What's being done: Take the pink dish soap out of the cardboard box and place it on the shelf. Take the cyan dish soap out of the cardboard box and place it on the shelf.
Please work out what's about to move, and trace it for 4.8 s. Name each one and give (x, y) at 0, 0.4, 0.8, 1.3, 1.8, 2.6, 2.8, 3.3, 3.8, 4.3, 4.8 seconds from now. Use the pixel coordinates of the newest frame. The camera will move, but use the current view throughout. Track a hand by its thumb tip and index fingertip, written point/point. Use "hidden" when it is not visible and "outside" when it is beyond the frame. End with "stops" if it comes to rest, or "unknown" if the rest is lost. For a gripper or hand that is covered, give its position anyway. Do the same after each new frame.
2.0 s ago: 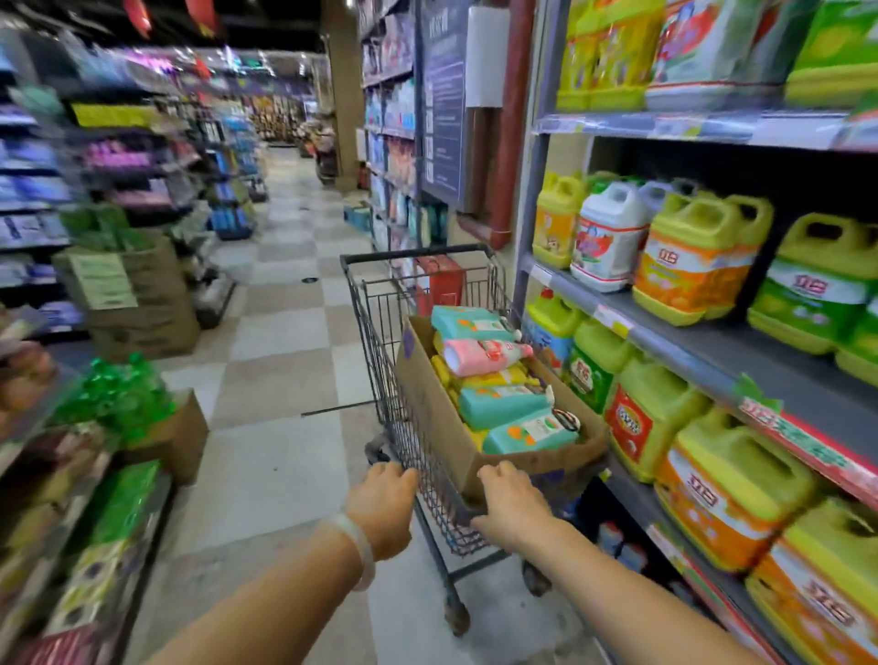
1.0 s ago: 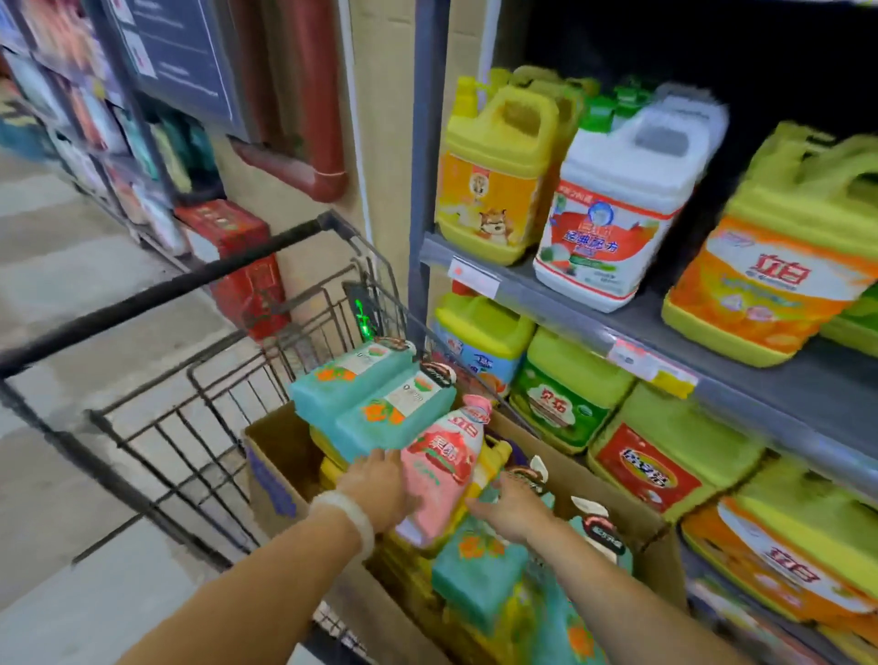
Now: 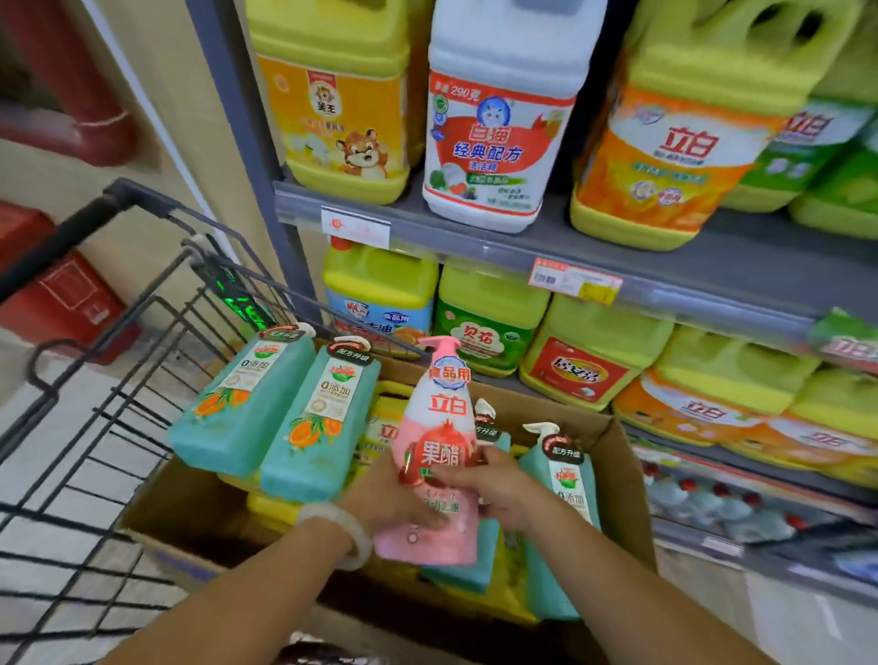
pink dish soap pump bottle: (436, 459) (706, 492) outside outside outside outside outside outside outside stops
left hand: (445, 528)/(435, 480) (700, 613)/(684, 521) outside outside outside outside outside outside outside outside outside
right hand: (427, 475)/(444, 457) (700, 545)/(723, 497) outside outside outside outside outside outside outside outside outside

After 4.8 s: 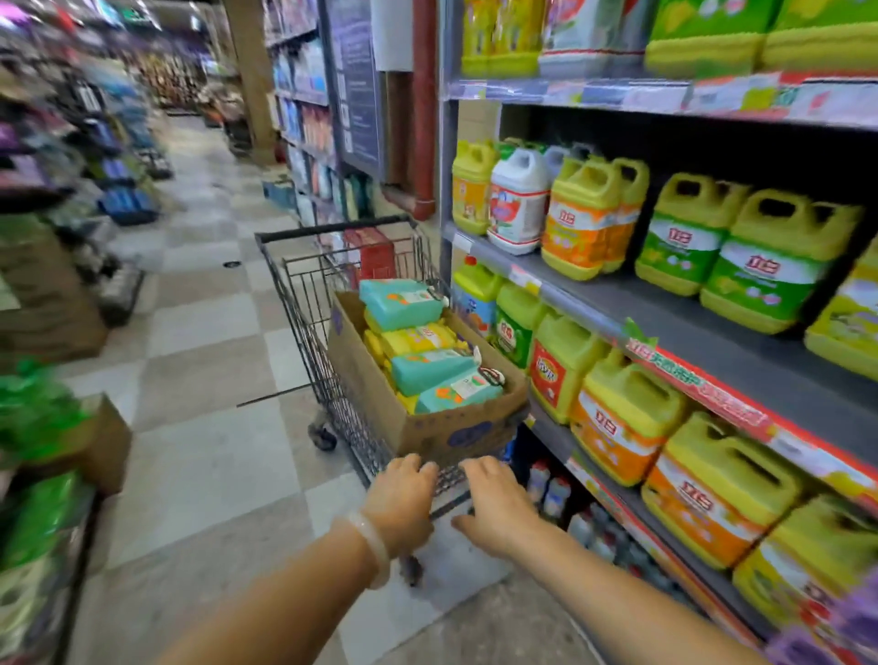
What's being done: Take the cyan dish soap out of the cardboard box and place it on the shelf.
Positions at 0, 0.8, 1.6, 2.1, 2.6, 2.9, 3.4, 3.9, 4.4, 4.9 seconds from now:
cyan dish soap pump bottle: (460, 392) (460, 392) (458, 387) (478, 340) (559, 404) (720, 664) outside outside outside outside
left hand: (430, 515)/(431, 473) (423, 381)/(427, 363) (453, 400)/(462, 399) (466, 362)/(483, 357) (531, 444)/(585, 418) outside outside outside outside outside
right hand: (450, 509)/(459, 460) (440, 379)/(463, 375) (459, 385)/(462, 394) (480, 339)/(500, 353) (557, 405)/(622, 428) (702, 656)/outside unknown

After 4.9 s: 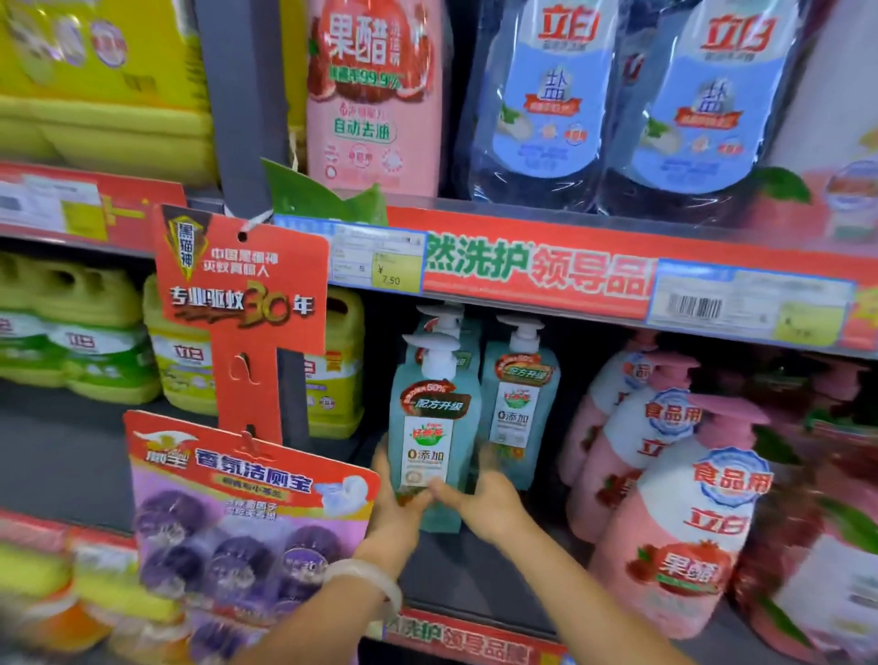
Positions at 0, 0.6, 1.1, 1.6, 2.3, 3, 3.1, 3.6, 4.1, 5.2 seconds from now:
left hand: (433, 494)/(399, 436) (411, 486)/(393, 436) (414, 556)/(405, 496) outside unknown
right hand: (428, 481)/(451, 447) (432, 467)/(457, 434) (433, 546)/(453, 497) outside outside outside outside outside outside outside

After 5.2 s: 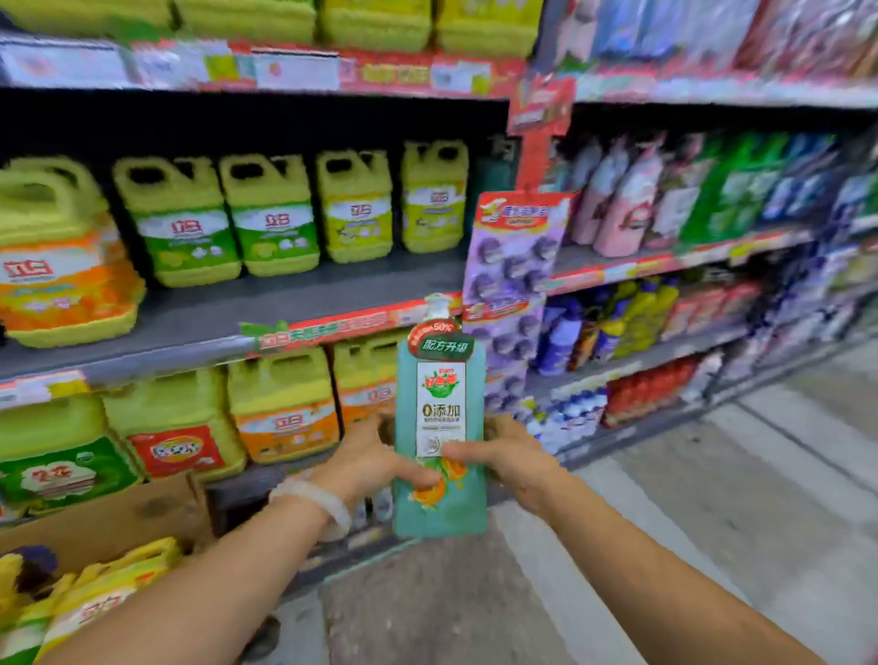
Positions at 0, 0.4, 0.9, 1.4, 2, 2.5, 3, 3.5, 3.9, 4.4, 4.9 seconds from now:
cyan dish soap pump bottle: (440, 428) (692, 385) (681, 260) (608, 217) (582, 209) (571, 201) stops
left hand: (437, 484)/(423, 427) (698, 438)/(656, 380) (674, 292)/(660, 254) (606, 252)/(586, 222) (584, 237)/(567, 223) (568, 224)/(559, 230) (564, 225)/(551, 232) (577, 247)/(559, 235) (591, 278)/(581, 275) (441, 483)/(402, 462) outside
right hand: (440, 461)/(439, 437) (690, 414)/(687, 389) (678, 276)/(678, 266) (616, 237)/(613, 221) (585, 233)/(579, 214) (572, 225)/(569, 208) (571, 223)/(569, 207) (580, 251)/(578, 234) (584, 284)/(565, 269) (464, 458)/(432, 430) outside/(110, 629)

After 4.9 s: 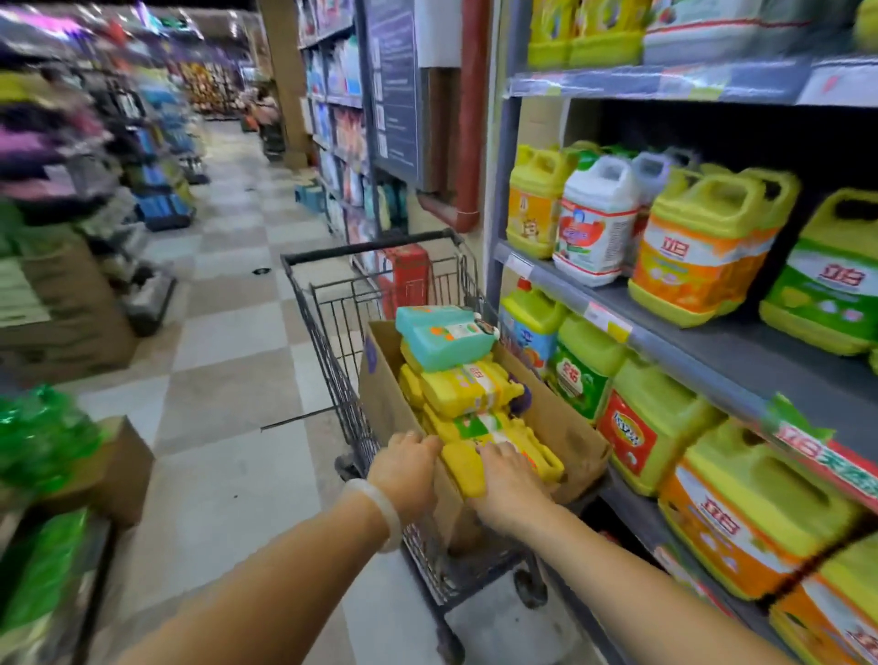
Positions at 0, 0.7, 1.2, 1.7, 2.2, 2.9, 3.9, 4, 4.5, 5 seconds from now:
cyan dish soap pump bottle: (451, 343) (451, 343) (453, 345) (447, 342) (508, 351) hidden hidden hidden hidden hidden
left hand: (435, 490)/(436, 437) (433, 347)/(433, 325) (451, 340)/(444, 334) (442, 342)/(450, 350) (479, 366)/(503, 338) outside unknown
right hand: (466, 495)/(478, 446) (456, 361)/(481, 358) (455, 329)/(455, 347) (447, 337)/(449, 341) (481, 350)/(522, 352) unknown

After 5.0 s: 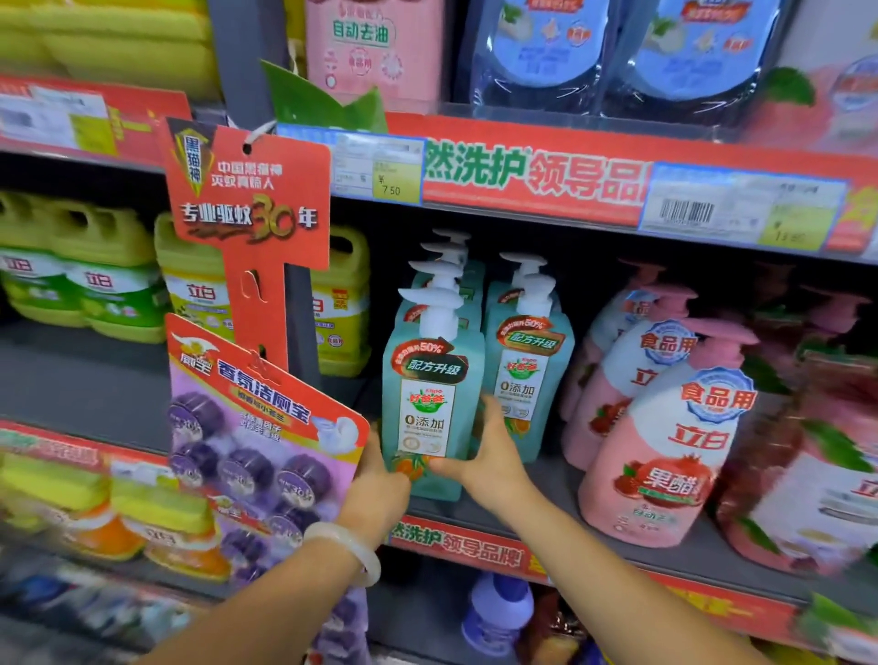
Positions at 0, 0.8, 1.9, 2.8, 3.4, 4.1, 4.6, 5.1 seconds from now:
left hand: (404, 471)/(395, 421) (409, 503)/(391, 456) outside outside outside outside outside outside
right hand: (425, 462)/(464, 388) (415, 509)/(451, 451) outside outside outside outside outside outside

